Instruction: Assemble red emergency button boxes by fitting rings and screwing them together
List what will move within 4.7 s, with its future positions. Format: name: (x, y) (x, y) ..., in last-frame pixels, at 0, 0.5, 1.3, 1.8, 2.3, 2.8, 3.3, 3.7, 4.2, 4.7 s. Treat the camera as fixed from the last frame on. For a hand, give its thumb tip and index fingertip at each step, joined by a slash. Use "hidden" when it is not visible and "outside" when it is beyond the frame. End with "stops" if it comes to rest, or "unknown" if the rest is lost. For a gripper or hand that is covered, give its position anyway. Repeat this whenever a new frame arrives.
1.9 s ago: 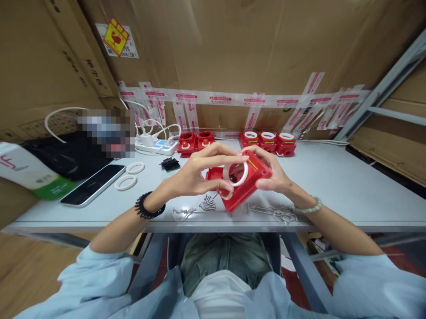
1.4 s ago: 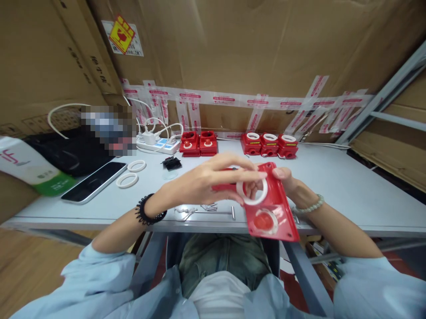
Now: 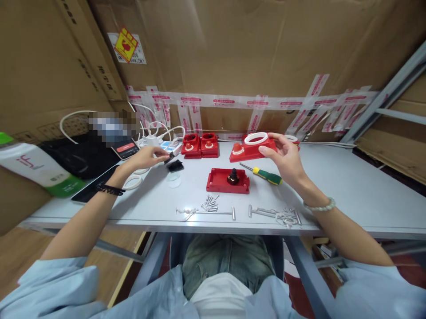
red button box lid: (253, 149) (266, 135) (261, 140) (260, 140) (260, 140) stops
white plastic ring: (256, 138) (274, 126) (268, 132) (269, 131) (268, 132) stops
black square plate: (170, 159) (236, 166) (235, 170) stops
clear round disc: (174, 180) (174, 180) (174, 180) (174, 180) (174, 180) (173, 180) (194, 171) (233, 166) stops
left hand: (172, 157)/(168, 158) (235, 167)/(237, 166) (237, 171)/(237, 171) (232, 163)/(233, 160) (180, 159)/(179, 157) (179, 186)/(172, 177) (200, 178)/(200, 168) (234, 173)/(235, 165) stops
right hand: (257, 149)/(264, 136) (276, 133)/(271, 130) (270, 137)/(272, 138) (269, 137)/(273, 137) (269, 138)/(274, 137) (267, 140)/(272, 137) stops

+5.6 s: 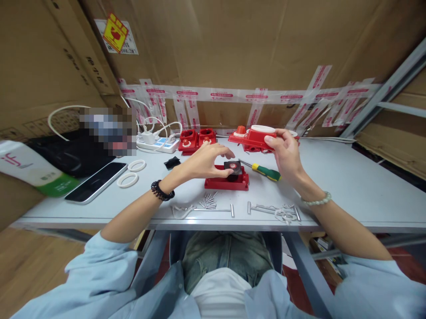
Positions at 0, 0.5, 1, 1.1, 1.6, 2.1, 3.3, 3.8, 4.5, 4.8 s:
red button box lid: (254, 138) (227, 156) (225, 165) (225, 165) (226, 168) (228, 169) stops
white plastic ring: (263, 128) (235, 148) (232, 158) (232, 159) (233, 162) stops
green and yellow screwdriver: (262, 170) (262, 170) (262, 170) (262, 170) (262, 170) (262, 170) (262, 170) (260, 169) (265, 144) (255, 171)
left hand: (232, 170)/(231, 162) (230, 168)/(231, 142) (226, 176)/(227, 155) (227, 177)/(227, 155) (228, 181)/(228, 159) (229, 182)/(230, 160) (232, 188)/(227, 168) stops
right hand: (264, 137)/(271, 133) (237, 164)/(242, 145) (232, 176)/(231, 167) (232, 175)/(232, 167) (235, 176)/(232, 169) (235, 177)/(233, 169) (234, 180)/(233, 171) (254, 175)/(256, 163) (263, 154)/(270, 144) (260, 179)/(255, 170)

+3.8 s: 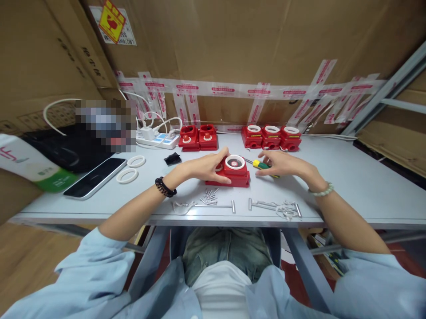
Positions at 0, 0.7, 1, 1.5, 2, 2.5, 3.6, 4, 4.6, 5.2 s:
green and yellow screwdriver: (261, 166) (269, 139) (258, 167) (248, 179) (246, 179) (247, 175) (272, 152) (283, 140) (277, 143) (274, 146)
small silver screw: hidden hidden hidden hidden hidden hidden (233, 172) (246, 154) (244, 156) (244, 160)
right hand: (255, 171)/(257, 160) (267, 149)/(273, 139) (263, 175)/(257, 166) (245, 182)/(247, 178) (243, 182)/(244, 179) (244, 178)/(245, 174) (272, 145)/(276, 148) (283, 135)/(289, 137) (278, 139)/(282, 141) (277, 143)/(279, 145)

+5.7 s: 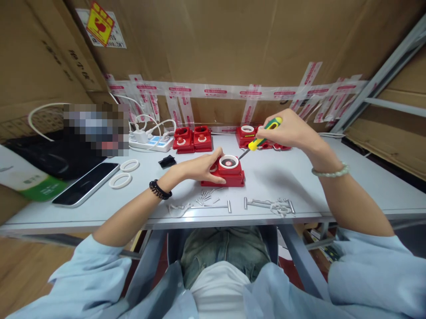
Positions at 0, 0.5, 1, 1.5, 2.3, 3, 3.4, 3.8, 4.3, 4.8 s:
green and yellow screwdriver: (259, 139) (247, 134) stops
right hand: (258, 136)/(267, 139) (234, 117)/(240, 108) (239, 122)/(239, 112) (237, 125)/(240, 109) (239, 129)/(243, 110) (237, 131)/(244, 110) (240, 137)/(241, 113) (238, 134)/(241, 110) (234, 132)/(240, 111) (234, 133)/(242, 113)

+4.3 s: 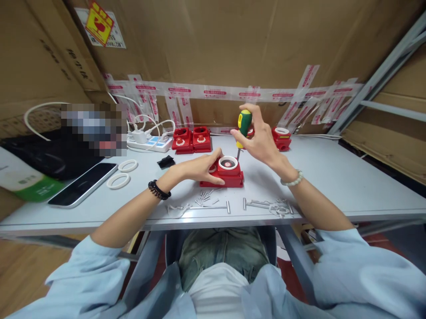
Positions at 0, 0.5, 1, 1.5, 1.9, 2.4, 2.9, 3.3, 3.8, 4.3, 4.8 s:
green and yellow screwdriver: (242, 134) (245, 134) (245, 134) (248, 136) (250, 136) (237, 156) (235, 157) (264, 135) (262, 138) (263, 138) (252, 143)
small silver screw: hidden hidden hidden hidden hidden hidden (220, 189) (236, 166) (236, 167) (236, 167) hidden
right hand: (234, 132)/(240, 111) (233, 134)/(242, 114) (234, 137)/(244, 115) (241, 136)/(245, 117) (241, 124)/(252, 118) (230, 147)/(237, 142) (228, 148)/(236, 143) (258, 119)/(267, 114) (261, 125)/(271, 122) (262, 127)/(272, 123) (245, 133)/(251, 125)

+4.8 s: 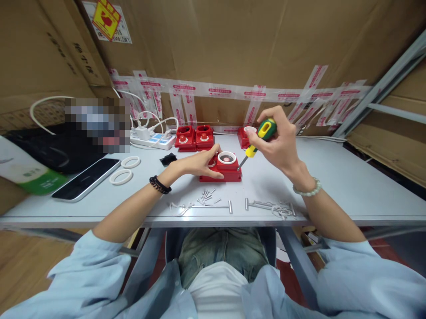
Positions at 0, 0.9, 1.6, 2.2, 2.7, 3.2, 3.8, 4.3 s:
green and yellow screwdriver: (256, 144) (247, 140) (248, 140) (247, 141) (244, 141) (246, 141) (246, 141) (249, 143)
right hand: (249, 133)/(256, 124) (239, 138)/(240, 118) (241, 142)/(240, 116) (246, 141)/(241, 119) (239, 140)/(238, 111) (243, 139)/(238, 117) (239, 142)/(241, 120) (244, 147)/(240, 124)

